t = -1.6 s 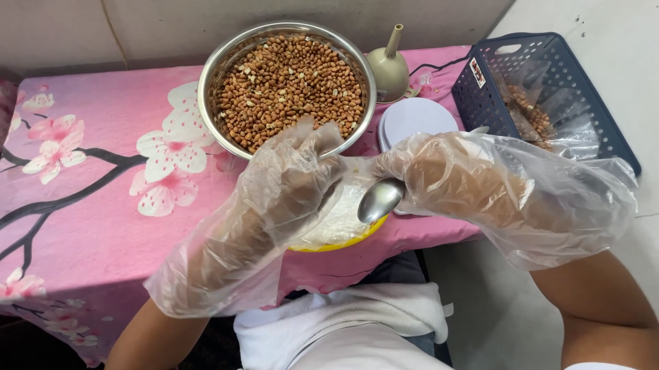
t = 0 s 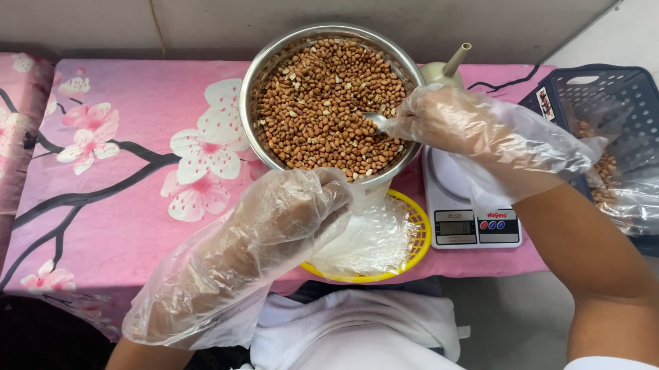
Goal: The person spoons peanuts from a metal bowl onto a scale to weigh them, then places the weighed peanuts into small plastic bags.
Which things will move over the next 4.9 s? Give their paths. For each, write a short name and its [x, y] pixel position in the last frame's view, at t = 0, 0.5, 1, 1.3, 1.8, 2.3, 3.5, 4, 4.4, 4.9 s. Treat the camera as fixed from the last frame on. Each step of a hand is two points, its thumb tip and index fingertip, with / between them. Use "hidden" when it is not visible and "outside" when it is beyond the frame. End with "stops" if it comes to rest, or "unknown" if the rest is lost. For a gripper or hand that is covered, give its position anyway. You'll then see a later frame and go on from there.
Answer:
metal spoon: [385, 122] [413, 114] [418, 132] [418, 132] [408, 107] [395, 84] [422, 143] [407, 112] [388, 116] [413, 121]
small clear plastic bag: [362, 198] [370, 175] [379, 173] [378, 175] [366, 158] [359, 138] [388, 179] [373, 206] [385, 219] [383, 210]
left hand: [341, 198]/[329, 205] [347, 160]/[330, 173] [354, 152]/[351, 171] [377, 173]/[356, 178] [354, 144]/[336, 150] [355, 125]/[337, 127] [375, 168]/[399, 152] [380, 222]/[379, 208] [370, 245]/[376, 226] [378, 231]/[385, 224]
right hand: [422, 119]/[428, 127] [439, 113]/[452, 120] [434, 136]/[463, 131] [435, 132]/[462, 132] [416, 109]/[467, 113] [404, 86]/[445, 87] [428, 159]/[419, 127] [429, 120]/[421, 116] [421, 131]/[432, 129] [429, 118]/[439, 125]

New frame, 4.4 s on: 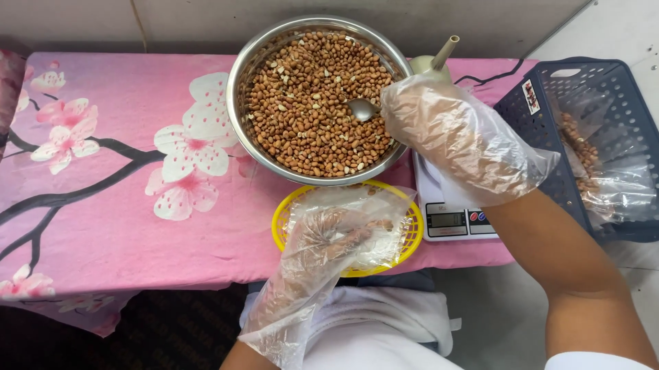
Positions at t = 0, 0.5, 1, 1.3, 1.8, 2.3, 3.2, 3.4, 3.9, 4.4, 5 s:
metal spoon: [377, 110] [402, 113] [419, 139] [404, 154] [405, 100] [377, 114] [424, 148] [417, 153] [378, 112] [364, 114] [364, 114]
small clear plastic bag: [376, 212] [373, 202] [371, 199] [374, 198] [373, 208] [371, 204] [369, 201] [369, 201] [370, 199] [391, 201] [479, 183]
left hand: [362, 238]/[367, 219] [369, 223]/[376, 217] [374, 216]/[378, 212] [368, 221]/[374, 200] [365, 229]/[369, 217] [353, 228]/[362, 216] [366, 224]/[372, 209] [368, 222]/[369, 209] [362, 225]/[367, 202] [392, 215]/[395, 205] [422, 199]/[407, 160]
right hand: [409, 125]/[420, 122] [417, 110]/[428, 117] [445, 134]/[456, 131] [451, 144]/[450, 143] [424, 95]/[420, 99] [399, 111]/[401, 125] [454, 142]/[464, 142] [443, 151]/[454, 154] [406, 115]/[405, 125] [449, 189]/[413, 160] [490, 182]/[486, 177]

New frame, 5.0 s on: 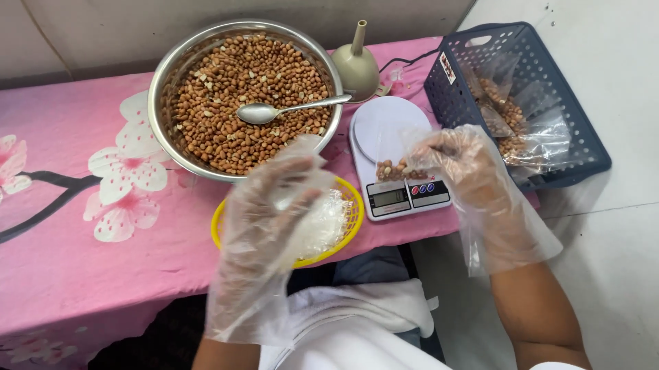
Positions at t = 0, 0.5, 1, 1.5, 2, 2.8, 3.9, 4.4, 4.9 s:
small clear plastic bag: [398, 157] [394, 143] [394, 146] [393, 144] [393, 144] [393, 146] [393, 144] [394, 145] [388, 150]
left hand: [340, 180]/[323, 146] [236, 135]/[215, 122] [235, 141]/[220, 136] [238, 143]/[222, 138] [238, 144]/[221, 137] [247, 141]/[228, 125] [265, 149]/[244, 122] [271, 152]/[251, 119] [277, 155]/[254, 113]
right hand: [408, 154]/[406, 151] [399, 137]/[399, 136] [399, 147]/[408, 123] [411, 138]/[427, 111] [415, 134]/[432, 110] [402, 127]/[408, 132] [412, 125]/[426, 115] [402, 127]/[413, 129] [402, 123]/[404, 129]

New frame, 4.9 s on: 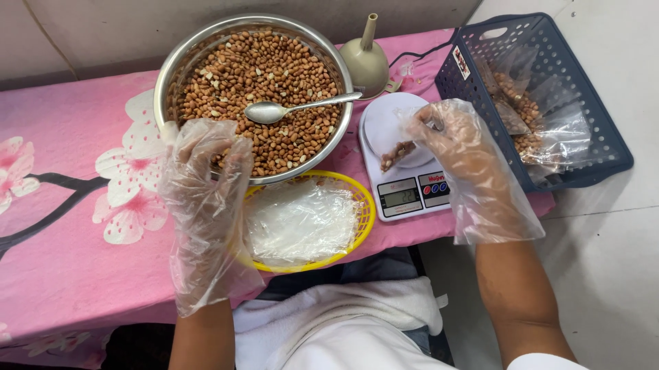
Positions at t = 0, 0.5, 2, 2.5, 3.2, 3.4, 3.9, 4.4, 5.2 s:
metal spoon: [298, 107] [298, 107] [312, 99] [333, 94] [346, 164] [344, 143] [290, 110] [298, 104] [298, 104]
small clear plastic bag: [398, 146] [342, 173] [305, 224] [306, 218] [313, 218] [308, 212] [311, 213] [363, 202] [406, 140]
left hand: [288, 154]/[264, 111] [339, 229]/[319, 169] [303, 245]/[305, 231] [290, 243]/[296, 220] [300, 231]/[308, 220] [291, 240]/[300, 217] [298, 235]/[299, 216] [364, 226]/[345, 202] [311, 222]/[284, 191]
right hand: [414, 118]/[416, 124] [373, 162]/[378, 155] [325, 94]/[337, 100] [338, 95]/[358, 94] [376, 138]/[401, 134] [370, 126]/[382, 123] [302, 96]/[306, 88] [369, 193]/[366, 189] [411, 134]/[415, 112]

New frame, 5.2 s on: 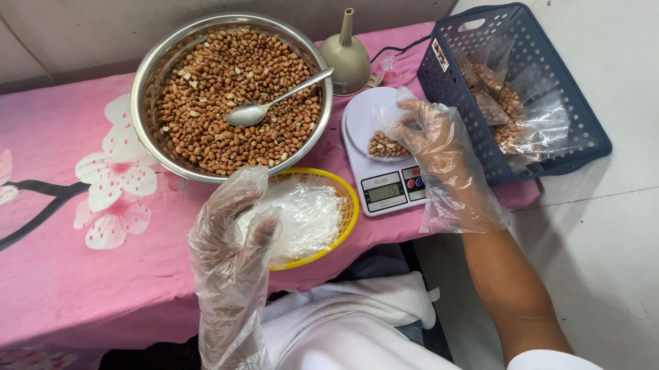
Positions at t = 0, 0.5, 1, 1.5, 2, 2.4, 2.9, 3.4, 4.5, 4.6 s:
small clear plastic bag: [387, 135] [386, 133] [386, 133] [386, 133] [391, 134] [388, 137] [335, 227] [327, 231] [508, 127] [500, 129]
left hand: [289, 218]/[260, 187] [270, 217]/[254, 189] [267, 213]/[249, 185] [263, 213]/[246, 187] [259, 213]/[241, 186] [272, 220]/[257, 188] [352, 247]/[358, 224] [336, 249]/[344, 227] [255, 231]/[259, 216] [256, 230]/[259, 216]
right hand: [393, 128]/[395, 106] [396, 124]/[418, 87] [409, 119]/[447, 97] [430, 99]/[437, 83] [420, 83]/[414, 61] [397, 119]/[398, 96] [336, 257]/[326, 240] [346, 242]/[343, 208] [525, 107]/[523, 121] [503, 116]/[513, 141]

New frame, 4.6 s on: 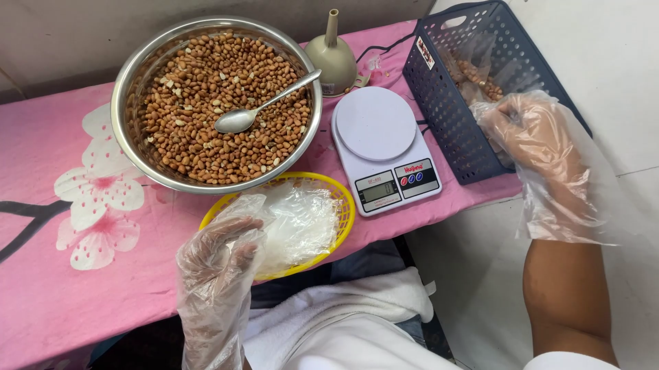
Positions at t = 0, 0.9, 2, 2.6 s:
left hand: [256, 239]/[257, 224] [268, 238]/[260, 224] [268, 203]/[267, 191] [263, 218]/[259, 186]
right hand: [491, 110]/[500, 134] [406, 155]/[417, 163] [287, 230]/[282, 200] [306, 219]/[303, 192]

